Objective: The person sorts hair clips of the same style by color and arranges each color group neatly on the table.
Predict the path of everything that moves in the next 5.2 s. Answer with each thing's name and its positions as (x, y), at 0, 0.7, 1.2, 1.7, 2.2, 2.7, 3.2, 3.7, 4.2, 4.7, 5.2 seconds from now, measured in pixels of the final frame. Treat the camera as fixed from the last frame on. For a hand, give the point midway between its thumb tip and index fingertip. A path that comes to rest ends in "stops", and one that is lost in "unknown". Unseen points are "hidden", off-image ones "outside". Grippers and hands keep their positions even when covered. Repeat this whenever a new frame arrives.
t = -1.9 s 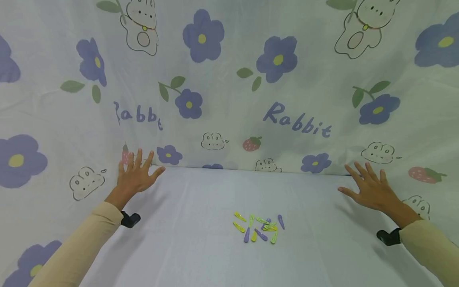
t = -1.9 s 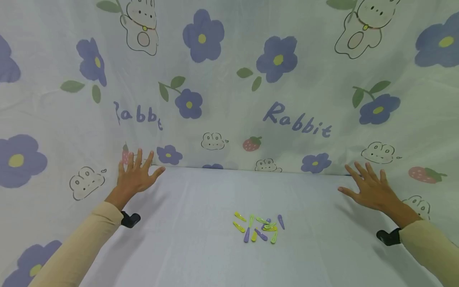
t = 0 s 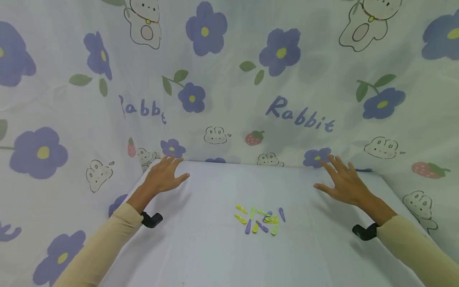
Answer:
yellow hair clip: (255, 228) (255, 228) (255, 228) (255, 228) (255, 228) (255, 228) (255, 227) (255, 226) (255, 226) (255, 225) (253, 218)
left hand: (179, 167) (194, 177) (206, 187) (222, 201) (233, 213) (240, 221) (240, 223) (241, 221) (237, 224) stops
right hand: (317, 175) (293, 179) (280, 187) (261, 193) (248, 201) (252, 221) (252, 232) (251, 230) (251, 231) (250, 229) (248, 220)

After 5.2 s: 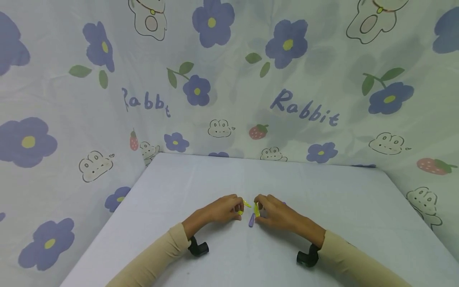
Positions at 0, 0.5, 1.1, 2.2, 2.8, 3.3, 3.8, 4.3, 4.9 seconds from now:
yellow hair clip: (240, 212) (233, 207) (229, 211) (216, 193) (206, 183) (205, 183) (206, 183) (206, 187) (206, 187)
yellow hair clip: (257, 211) (253, 206) (246, 198) (237, 189) (224, 179) (217, 181) (212, 183) (210, 187) (212, 187)
left hand: (238, 217) (232, 211) (227, 217) (214, 196) (204, 185) (203, 184) (202, 186) (203, 190) (201, 189)
right hand: (251, 214) (248, 206) (245, 197) (230, 183) (216, 181) (210, 183) (205, 187) stops

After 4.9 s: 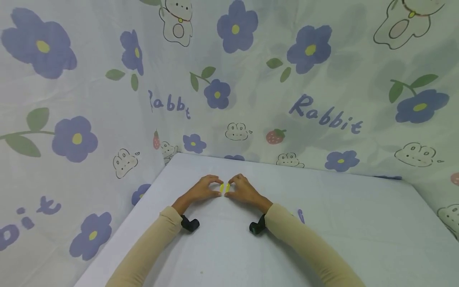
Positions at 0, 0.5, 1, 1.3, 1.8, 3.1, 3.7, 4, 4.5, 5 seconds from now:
right hand: (222, 191) (220, 191) (220, 191) (221, 191) (225, 186) (279, 206) (257, 208) (255, 210) stops

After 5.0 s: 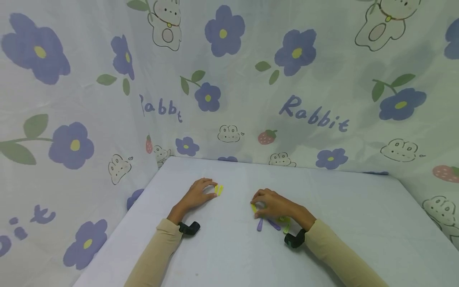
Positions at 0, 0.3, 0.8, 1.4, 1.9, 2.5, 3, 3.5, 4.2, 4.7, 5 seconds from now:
yellow hair clip: (254, 208) (254, 209) (251, 205) (249, 196) (243, 194) (233, 188) (226, 184) (223, 186) stops
right hand: (249, 213) (249, 214) (247, 210) (243, 200) (237, 198) (227, 192) (219, 186) (218, 188) (217, 191) stops

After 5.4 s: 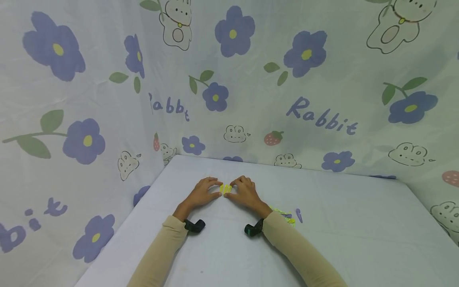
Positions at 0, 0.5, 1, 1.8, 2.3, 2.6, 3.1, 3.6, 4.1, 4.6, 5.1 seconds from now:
right hand: (223, 192) (223, 192) (224, 191) (240, 181) (266, 195) (279, 203) (290, 219) (289, 221) stops

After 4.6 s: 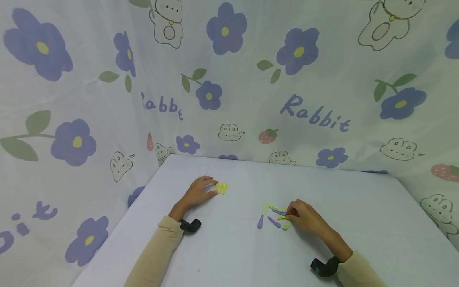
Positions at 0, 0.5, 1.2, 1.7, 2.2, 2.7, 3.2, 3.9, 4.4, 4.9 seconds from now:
yellow hair clip: (283, 218) (283, 217) (282, 217) (284, 207) (292, 196) (290, 197) (285, 201) (278, 205) (273, 199) (266, 192)
right hand: (285, 219) (286, 220) (285, 220) (284, 208) (287, 199) (285, 200) (281, 203) (273, 208) (268, 203) (261, 196)

